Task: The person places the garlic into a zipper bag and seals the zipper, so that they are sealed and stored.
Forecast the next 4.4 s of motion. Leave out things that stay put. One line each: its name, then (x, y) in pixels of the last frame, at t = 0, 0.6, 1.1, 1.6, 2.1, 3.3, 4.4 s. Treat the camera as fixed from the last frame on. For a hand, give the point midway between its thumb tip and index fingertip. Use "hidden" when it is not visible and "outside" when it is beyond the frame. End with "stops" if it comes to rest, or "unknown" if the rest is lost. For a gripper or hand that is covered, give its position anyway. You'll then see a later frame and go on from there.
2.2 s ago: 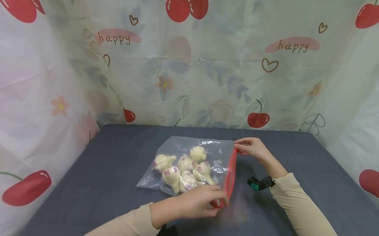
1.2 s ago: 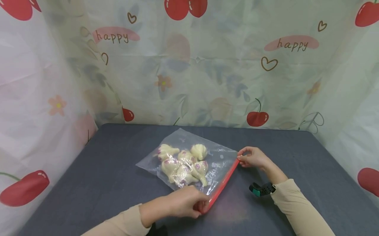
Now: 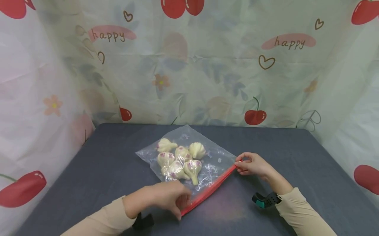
left hand: (185, 208) (220, 157) (235, 150) (236, 153) (235, 154) (234, 150) (232, 148)
right hand: (233, 161) (237, 158) (235, 156) (234, 157) (233, 159) (227, 163) (220, 170)

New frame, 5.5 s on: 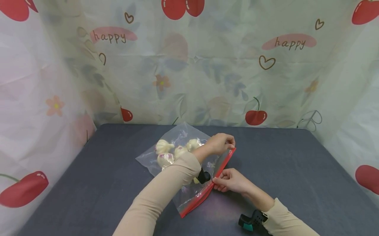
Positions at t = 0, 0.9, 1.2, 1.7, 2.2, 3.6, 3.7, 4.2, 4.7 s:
left hand: (232, 147) (232, 146) (232, 145) (232, 144) (232, 142) (230, 137) stops
right hand: (213, 179) (208, 187) (206, 189) (202, 196) (201, 199) (195, 209) (194, 210) stops

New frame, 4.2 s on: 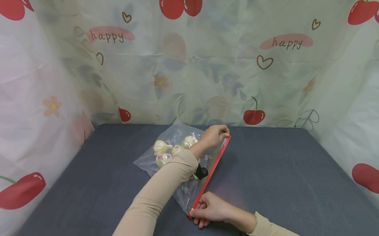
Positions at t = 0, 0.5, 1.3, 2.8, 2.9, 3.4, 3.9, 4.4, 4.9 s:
clear red-zipper bag of garlic: (184, 161) (184, 162) (188, 163) (194, 161) stops
left hand: (228, 135) (229, 135) (169, 128) (159, 165) (159, 166) (158, 169) (161, 154) stops
right hand: (191, 213) (192, 212) (211, 180) (228, 160) stops

